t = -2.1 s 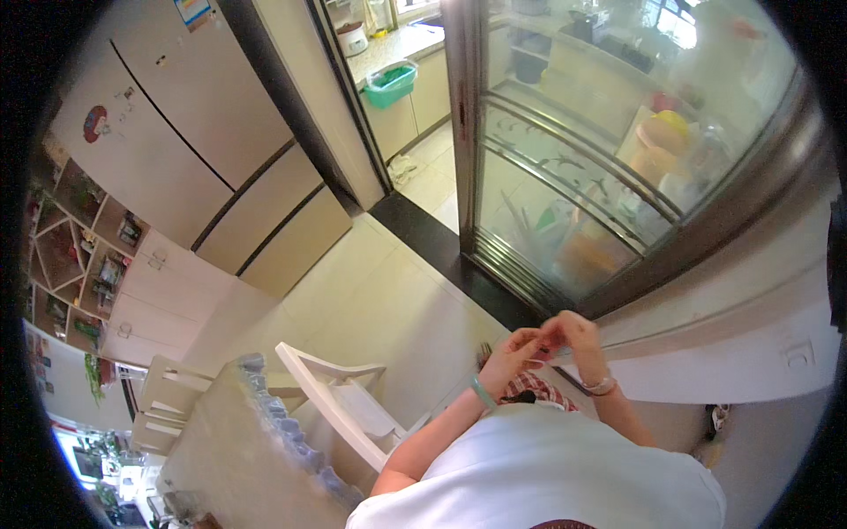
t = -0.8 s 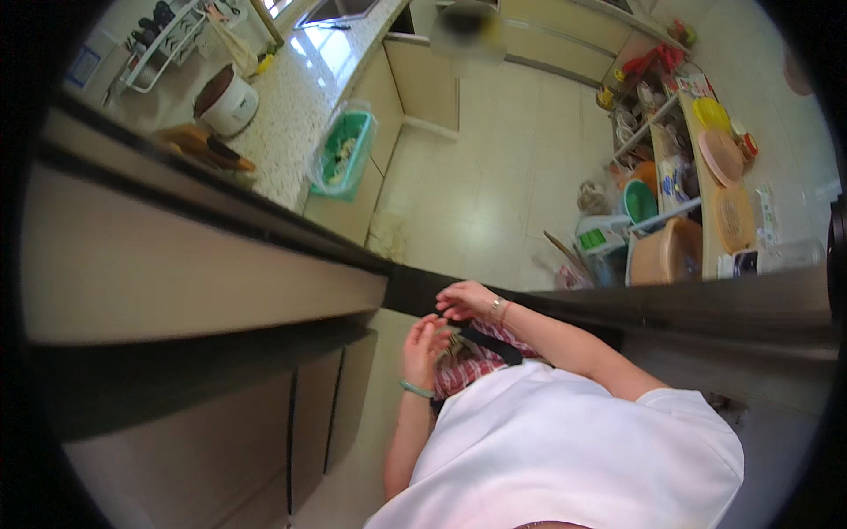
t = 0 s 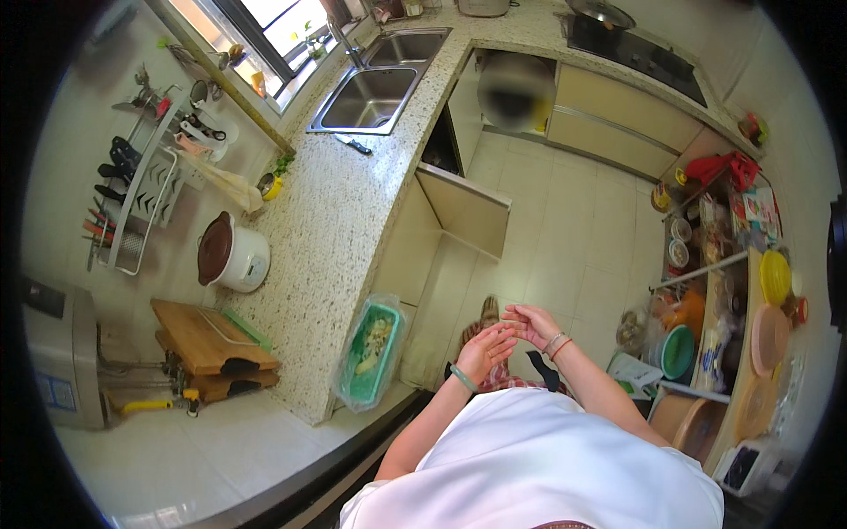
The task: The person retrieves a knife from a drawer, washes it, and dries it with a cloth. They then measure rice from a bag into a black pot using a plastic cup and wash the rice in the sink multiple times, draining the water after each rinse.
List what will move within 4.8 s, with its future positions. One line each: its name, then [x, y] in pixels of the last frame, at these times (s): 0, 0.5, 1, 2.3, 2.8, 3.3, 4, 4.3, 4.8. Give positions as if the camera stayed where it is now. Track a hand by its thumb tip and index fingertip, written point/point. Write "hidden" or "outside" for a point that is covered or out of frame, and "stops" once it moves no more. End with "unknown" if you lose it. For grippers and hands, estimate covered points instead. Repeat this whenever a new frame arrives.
beige cabinet door: [466, 212] [456, 226] [466, 175] [443, 151] [441, 146] [441, 144] [459, 161] stops
beige cabinet door: [464, 112] [464, 112] [464, 112] [464, 112] [464, 112] [464, 112] [473, 130] [473, 131] [495, 128]
left hand: [495, 329]/[504, 322] [495, 203]/[490, 215] [490, 141]/[493, 144] [449, 133]/[445, 139] [444, 129]/[446, 128] [444, 130]/[445, 127] [470, 151]/[469, 154] [474, 153]/[472, 153] [468, 155]/[468, 153]
right hand: [519, 305]/[508, 309] [527, 200]/[521, 211] [532, 128]/[526, 136] [463, 89]/[458, 108] [462, 86]/[457, 103] [464, 78]/[459, 97] [459, 114]/[451, 135] [456, 117]/[445, 126] [501, 119]/[499, 133]

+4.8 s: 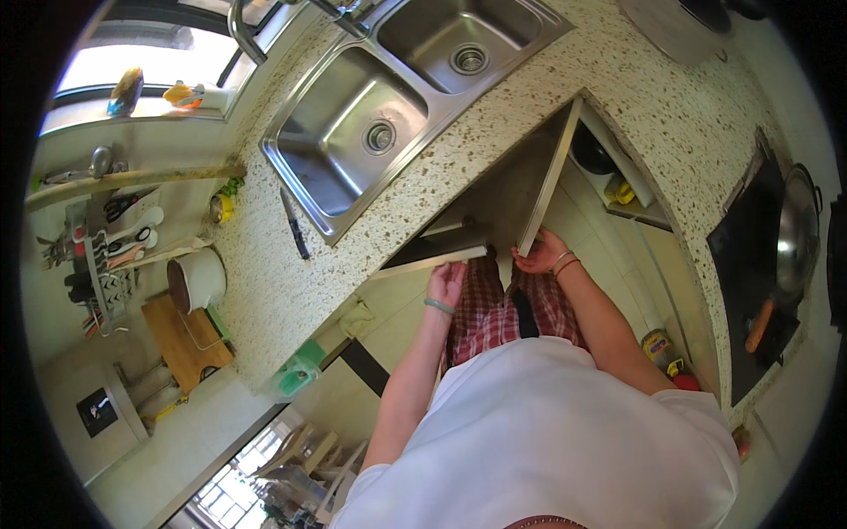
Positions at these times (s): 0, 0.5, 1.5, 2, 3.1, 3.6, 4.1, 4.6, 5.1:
black-handled knife: [294, 224] [294, 224] [294, 210] [292, 215] [314, 104] [328, 111] [331, 125] [337, 135] [335, 138]
beige cabinet door: [429, 264] [408, 246] hidden hidden hidden hidden hidden hidden hidden
left hand: [446, 263]/[448, 259] [446, 236]/[435, 222] [310, 228]/[300, 231] [312, 218]/[308, 220] [336, 112]/[346, 113] [350, 116]/[355, 114] [346, 128]/[359, 127] [354, 141]/[368, 138] [355, 143]/[369, 140]
right hand: [536, 221]/[514, 242] [552, 247]/[539, 252] [452, 181]/[454, 199] [391, 7]/[395, 13] [329, 101]/[334, 110] [336, 118]/[342, 125] [341, 102]/[354, 116] [352, 88]/[362, 103] [344, 105]/[349, 117]

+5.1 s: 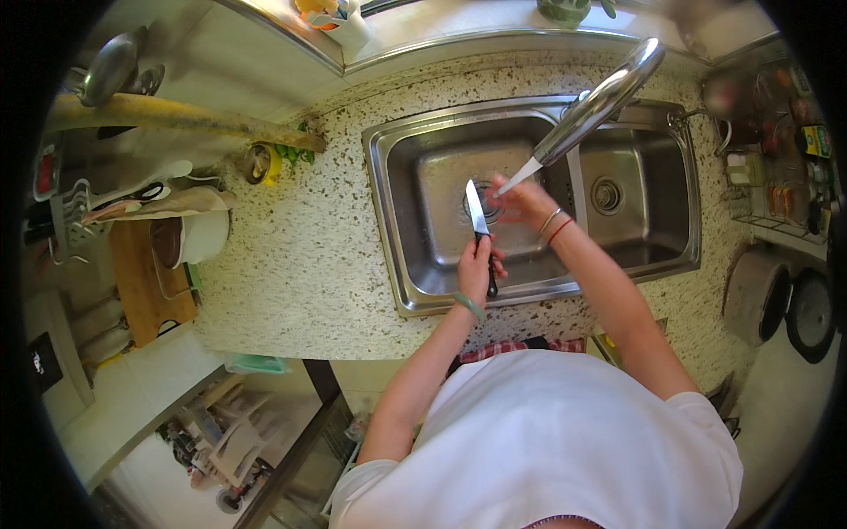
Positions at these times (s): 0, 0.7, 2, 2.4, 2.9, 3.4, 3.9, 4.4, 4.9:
black-handled knife: [480, 233] [483, 235] [469, 228] [496, 235] [472, 220] [496, 232] [507, 232] [580, 225] [601, 223]
left hand: [486, 237]/[497, 238] [487, 239]/[497, 240] [477, 229]/[480, 222] [498, 225]/[502, 227] [480, 221]/[484, 220] [502, 229]/[505, 234] [515, 227]/[511, 232] [533, 245]/[516, 229] [543, 266]/[527, 235]
right hand: [497, 180]/[487, 188] [502, 175]/[498, 186] [515, 147]/[494, 150] [538, 160]/[521, 159] [544, 184]/[545, 168] [571, 156]/[574, 133] [633, 110]/[636, 92] [590, 241]/[597, 238] [619, 231]/[619, 236]

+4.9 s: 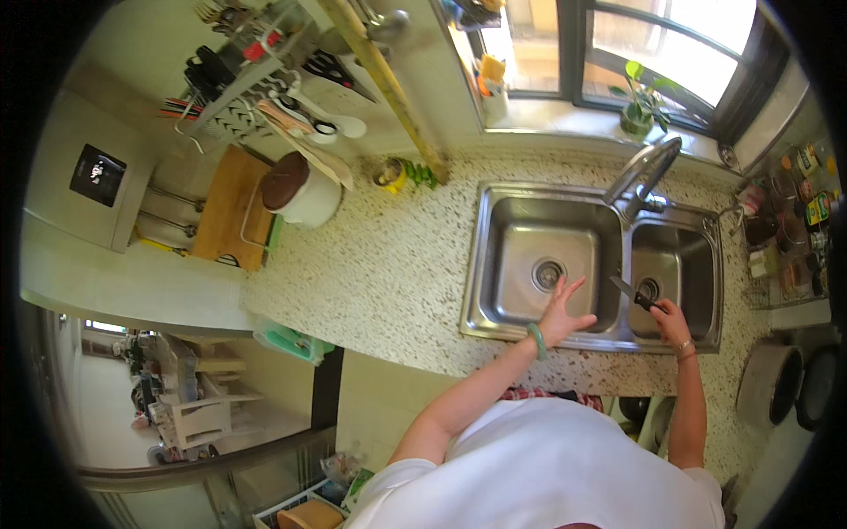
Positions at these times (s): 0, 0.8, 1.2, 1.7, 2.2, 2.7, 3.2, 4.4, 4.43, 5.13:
black-handled knife: [639, 299] [415, 107] [242, 66] [246, 71] [260, 64] hidden hidden hidden hidden hidden
off-white dishcloth: [318, 156] [318, 156] [318, 156] [318, 156] [318, 157] [274, 169] [456, 320] [490, 226] [488, 230] [584, 347]
left hand: [591, 308]/[582, 284] [475, 265]/[477, 240] [424, 246]/[435, 238] [406, 237]/[417, 231] [298, 145]/[294, 139] [251, 159]/[254, 159] [417, 266]/[407, 255] [476, 240]/[484, 220] [474, 249]/[483, 229] [567, 361]/[577, 339]
right hand: [653, 305]/[652, 311] [461, 146]/[450, 111] [260, 60]/[243, 55] [257, 61]/[257, 60] [309, 151]/[310, 148] [345, 212]/[347, 196] [462, 307]/[467, 304] [469, 261]/[482, 237] [467, 271]/[480, 245] [583, 357]/[580, 344]

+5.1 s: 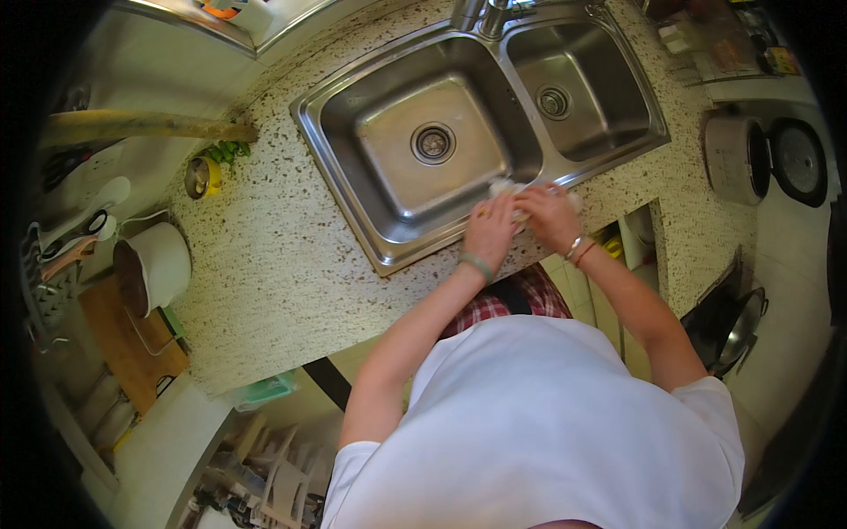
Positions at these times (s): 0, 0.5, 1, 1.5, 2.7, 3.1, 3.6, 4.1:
off-white dishcloth: [521, 200] [533, 134] [502, 48] [567, 5] [397, 39] [316, 97] [307, 88] [395, 234]
left hand: [513, 227]/[509, 199] [540, 161]/[523, 144] [503, 67]/[486, 55] [543, 90]/[537, 83] [400, 78]/[398, 68] [321, 143]/[315, 134] [308, 155]/[299, 146] [363, 241]/[355, 230]
right hand: [529, 215]/[518, 204] [540, 164]/[551, 136] [495, 78]/[505, 61] [539, 28]/[549, 14] [399, 85]/[397, 73] [327, 144]/[324, 142] [314, 148]/[303, 129] [413, 284]/[383, 275]

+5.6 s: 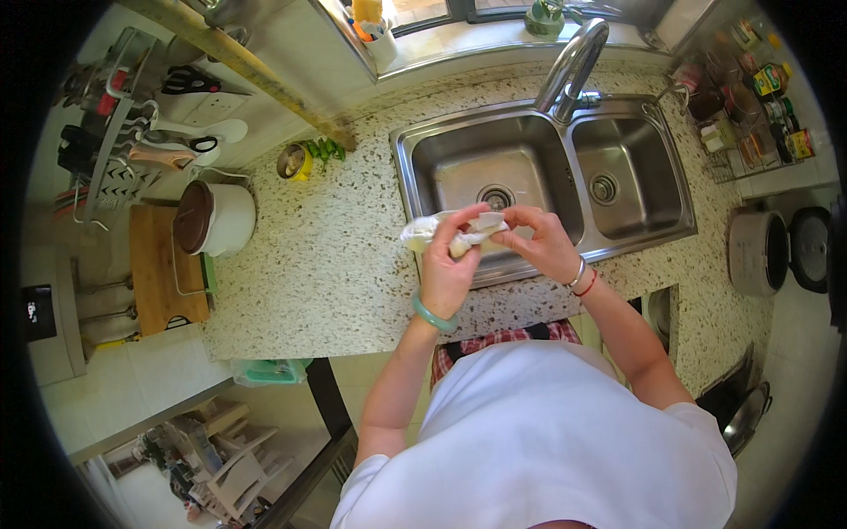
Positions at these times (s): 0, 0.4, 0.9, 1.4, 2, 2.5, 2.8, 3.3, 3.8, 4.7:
off-white dishcloth: [450, 233] [483, 261] [446, 263] [301, 268] [252, 287] [183, 209] [176, 197] [190, 178] [218, 176] hidden
left hand: [477, 245]/[476, 209] [433, 231]/[471, 233] [419, 256]/[431, 248] [300, 272]/[300, 247] [230, 248]/[229, 234] [141, 179]/[145, 173] [131, 163]/[132, 164] [179, 168]/[175, 165] [345, 242]/[360, 227] [642, 289]/[646, 266]
right hand: [502, 237]/[499, 217] [509, 241]/[498, 231] [475, 266]/[453, 262] [339, 287]/[323, 271] [216, 251]/[229, 241] [140, 167]/[151, 160] [140, 162]/[139, 155] [185, 176]/[183, 161] [388, 219]/[378, 220] [681, 314]/[677, 301]

